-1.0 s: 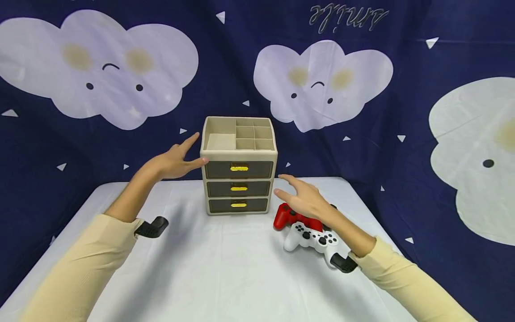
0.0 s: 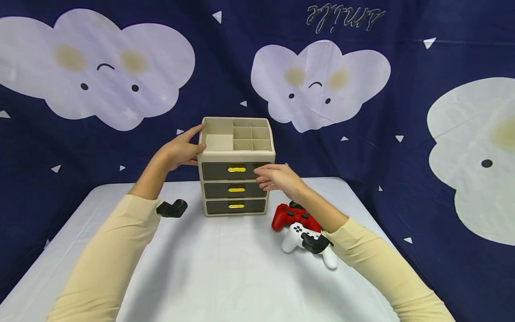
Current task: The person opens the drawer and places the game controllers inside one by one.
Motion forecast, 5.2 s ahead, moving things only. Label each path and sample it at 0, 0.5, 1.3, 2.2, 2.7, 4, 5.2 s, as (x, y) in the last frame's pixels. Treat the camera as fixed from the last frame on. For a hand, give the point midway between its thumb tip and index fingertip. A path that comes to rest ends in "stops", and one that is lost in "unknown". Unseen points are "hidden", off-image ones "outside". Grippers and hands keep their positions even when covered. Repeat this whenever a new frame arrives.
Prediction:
translucent gray drawer with yellow handle: (237, 171) (237, 171) (237, 170) (236, 174) (237, 180) (236, 190) (237, 198)
right hand: (255, 172) (249, 172) (244, 170) (242, 173) (244, 181) (245, 195) (245, 207)

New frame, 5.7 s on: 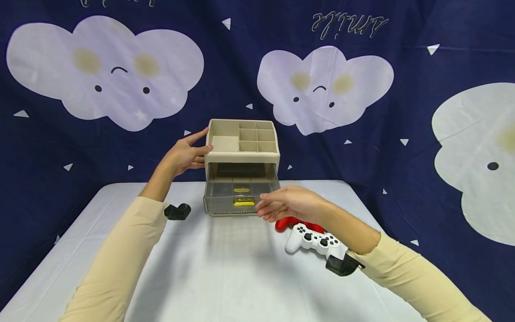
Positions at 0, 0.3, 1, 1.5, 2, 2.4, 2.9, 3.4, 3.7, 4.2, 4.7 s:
right hand: (259, 204) (269, 193) (305, 195) (310, 209) (319, 225) (321, 233) (320, 238) (319, 241) stops

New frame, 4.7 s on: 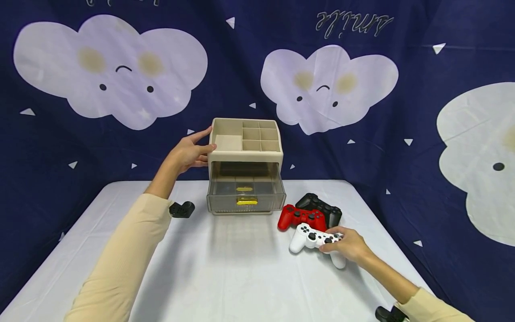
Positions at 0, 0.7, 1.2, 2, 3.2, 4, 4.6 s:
white game controller: (319, 241) (322, 216) (321, 196) (315, 169) (270, 157) (251, 166) (246, 175)
right hand: (324, 243) (328, 219) (327, 198) (322, 171) (278, 157) (256, 165) (251, 173)

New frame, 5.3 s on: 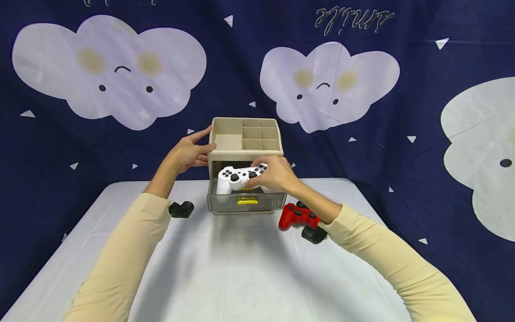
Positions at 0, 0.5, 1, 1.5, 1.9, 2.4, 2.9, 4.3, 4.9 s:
right hand: (249, 177) (249, 178) (250, 180) (251, 182) (251, 183) (251, 183) (253, 179) (274, 186) (276, 186)

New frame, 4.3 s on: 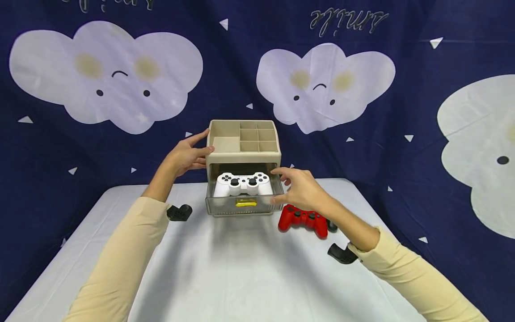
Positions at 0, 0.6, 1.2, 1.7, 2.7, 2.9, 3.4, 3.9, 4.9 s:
translucent gray drawer with yellow handle: (245, 202) (245, 202) (244, 200) (244, 197) (243, 187) (244, 186) (244, 183) (244, 180) (244, 175)
white game controller: (243, 184) (243, 184) (243, 183) (243, 180) (242, 174) (242, 173) stops
right hand: (272, 188) (273, 187) (273, 185) (272, 181) (271, 173) stops

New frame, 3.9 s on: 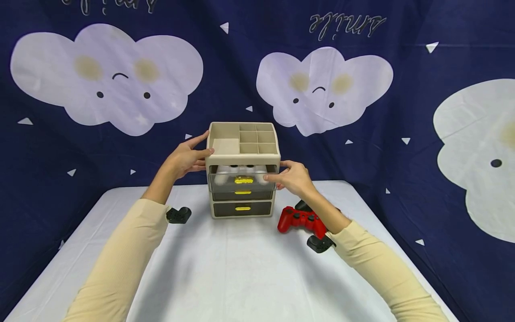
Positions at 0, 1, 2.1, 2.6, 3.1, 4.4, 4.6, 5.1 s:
right hand: (272, 170) (271, 171) (270, 168) (270, 169) (270, 168) (271, 182) (265, 185) (256, 188)

